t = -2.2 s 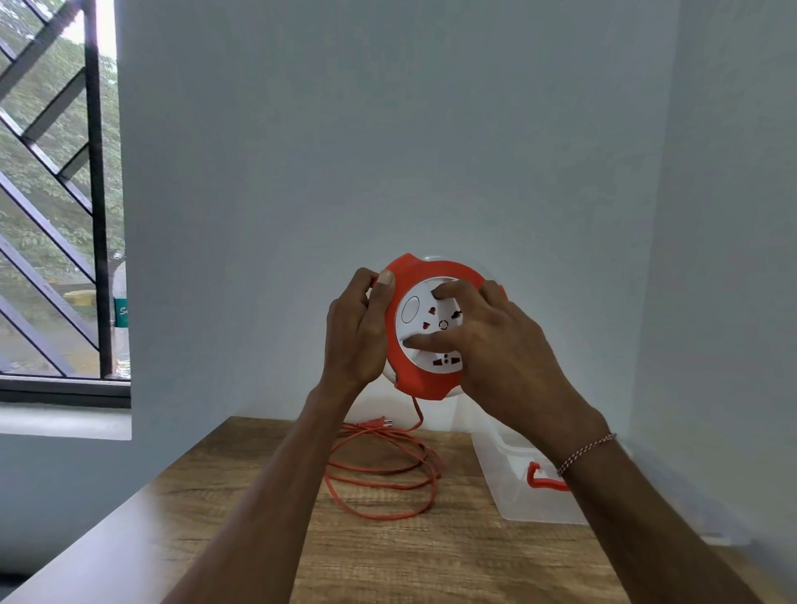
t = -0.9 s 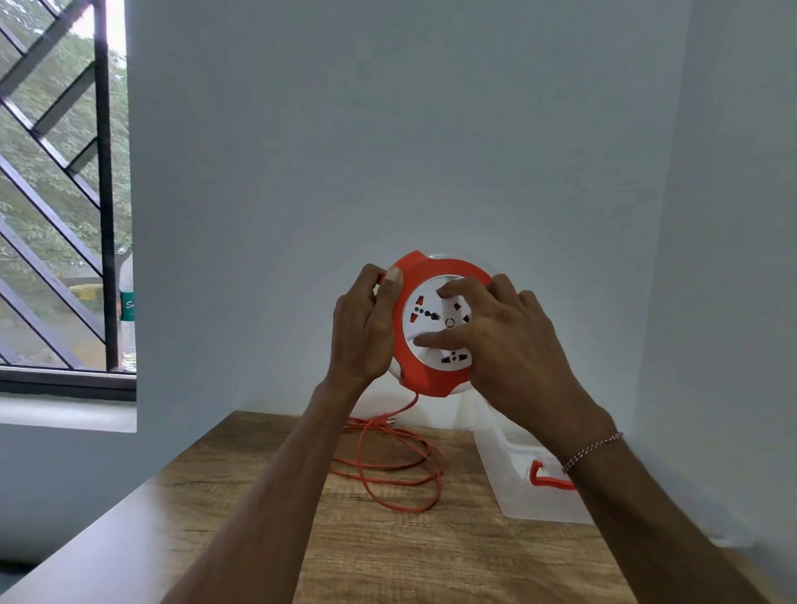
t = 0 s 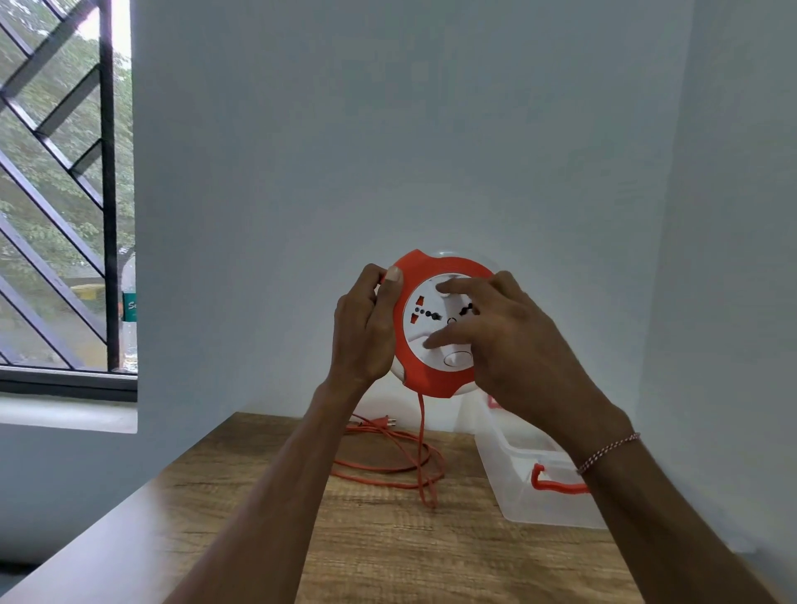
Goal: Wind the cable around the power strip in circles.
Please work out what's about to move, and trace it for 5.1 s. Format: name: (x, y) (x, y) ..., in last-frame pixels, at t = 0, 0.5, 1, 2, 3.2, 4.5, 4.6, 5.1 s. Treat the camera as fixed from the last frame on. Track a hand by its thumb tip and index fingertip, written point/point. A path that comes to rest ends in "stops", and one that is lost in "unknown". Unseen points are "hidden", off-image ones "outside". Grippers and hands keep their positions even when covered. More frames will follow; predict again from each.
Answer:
right hand: (454, 373)/(438, 338) (447, 378)/(431, 317) (439, 327)/(460, 296) (435, 349)/(446, 293) (443, 380)/(433, 325) (443, 367)/(433, 307) (437, 348)/(441, 293) (452, 331)/(454, 308)

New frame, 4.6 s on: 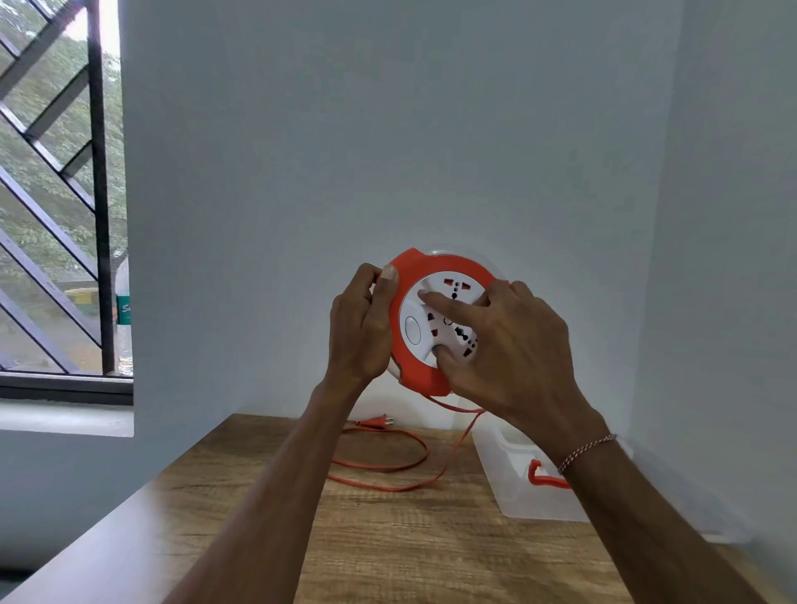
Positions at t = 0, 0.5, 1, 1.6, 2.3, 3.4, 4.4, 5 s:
right hand: (431, 346)/(435, 291) (446, 328)/(449, 306) (442, 387)/(424, 329) (423, 328)/(451, 290) (441, 379)/(424, 330) (443, 339)/(440, 317) (420, 332)/(449, 285) (444, 380)/(425, 340)

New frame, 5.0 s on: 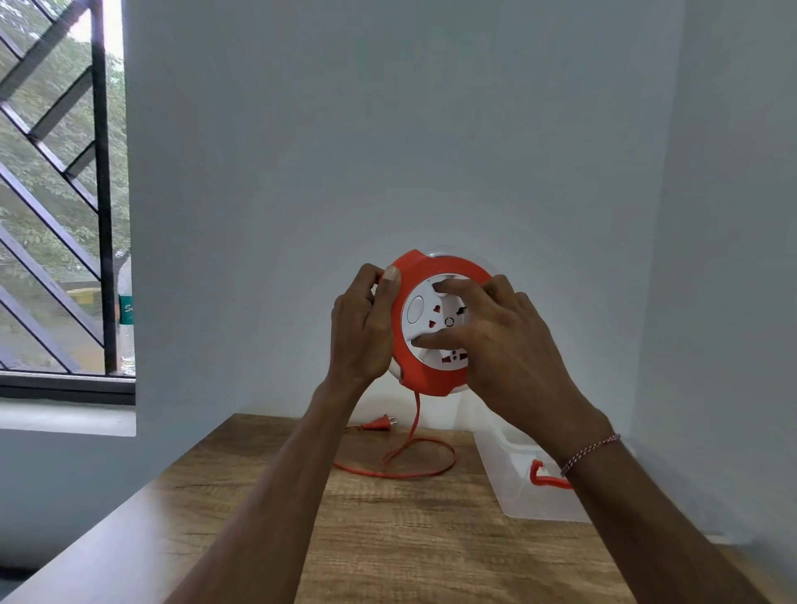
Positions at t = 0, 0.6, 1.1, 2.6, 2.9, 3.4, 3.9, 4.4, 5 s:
right hand: (446, 380)/(427, 340) (435, 348)/(439, 293) (430, 328)/(451, 289) (449, 320)/(464, 297) (444, 359)/(431, 327) (434, 371)/(429, 314) (425, 331)/(453, 280) (450, 338)/(446, 318) (445, 383)/(429, 330)

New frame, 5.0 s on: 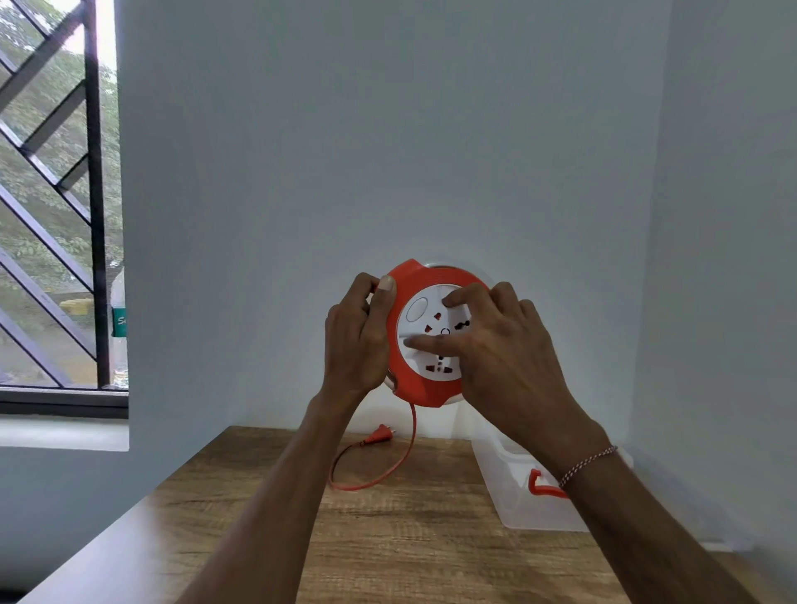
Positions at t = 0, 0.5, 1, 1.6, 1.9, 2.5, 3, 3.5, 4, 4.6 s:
right hand: (441, 394)/(424, 340) (434, 363)/(436, 309) (414, 345)/(443, 299) (441, 390)/(421, 349) (434, 374)/(421, 315) (431, 342)/(443, 310) (443, 396)/(423, 350) (418, 356)/(440, 302) (449, 393)/(429, 359) (444, 393)/(425, 337)

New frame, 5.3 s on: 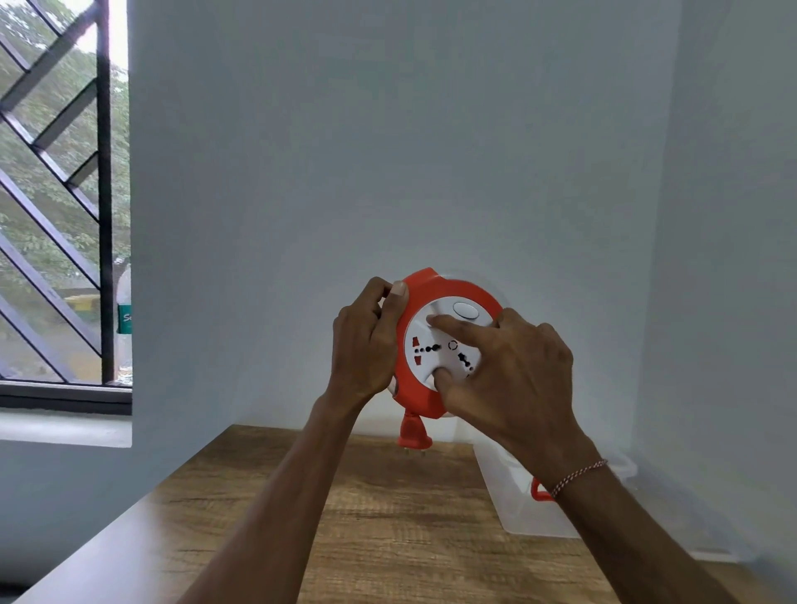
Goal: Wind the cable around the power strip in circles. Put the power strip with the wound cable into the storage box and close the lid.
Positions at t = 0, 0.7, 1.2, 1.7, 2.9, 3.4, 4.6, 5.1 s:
red and white power strip reel with cable: (450, 344) (443, 333) (463, 336) (551, 345) (627, 377) (558, 390) (426, 481) (419, 494)
clear storage box with red latches: (532, 488) (532, 488) (532, 488) (532, 488) (510, 503) (443, 507) (441, 532) (441, 536)
left hand: (396, 284)/(403, 297) (383, 282)/(396, 297) (393, 283)/(410, 296) (449, 283)/(486, 316) (524, 462)/(497, 497) (370, 453)/(353, 431) (353, 444)/(361, 438) (350, 443)/(362, 442)
right hand: (434, 371)/(445, 318) (453, 321)/(475, 268) (479, 313)/(487, 304) (570, 310)/(567, 317) (651, 339)/(634, 353) (576, 350)/(574, 362) (414, 438)/(431, 444) (409, 450)/(449, 478)

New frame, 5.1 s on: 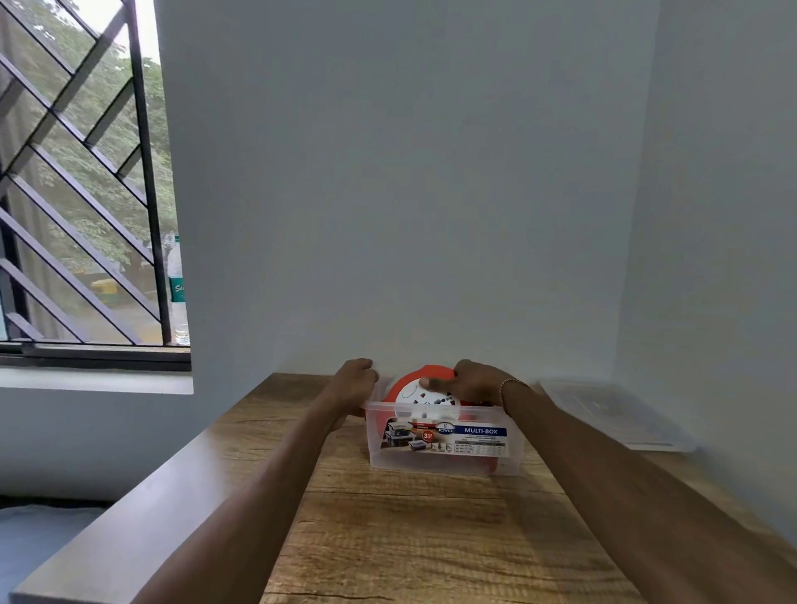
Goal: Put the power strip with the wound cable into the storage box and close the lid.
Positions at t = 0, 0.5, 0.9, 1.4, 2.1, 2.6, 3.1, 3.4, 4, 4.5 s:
clear plastic lid: (613, 415) (613, 415) (613, 415) (652, 415) (584, 301) (472, 350) (444, 383) (444, 384) stops
left hand: (372, 373)/(382, 373) (424, 354)/(407, 332) (562, 369)/(545, 338) (591, 387)/(578, 357) (500, 285)/(459, 281) (396, 328)/(395, 335) (372, 369)/(374, 375) (373, 359)/(372, 375) (379, 370)/(369, 381) (375, 382)/(373, 387)
right hand: (418, 376)/(451, 399) (465, 352)/(484, 358) (577, 408)/(580, 381) (644, 441)/(633, 419) (624, 294)/(620, 294) (534, 329)/(523, 324) (509, 372)/(503, 376) (506, 378)/(503, 374) (505, 372)/(518, 385) (506, 384)/(509, 387)

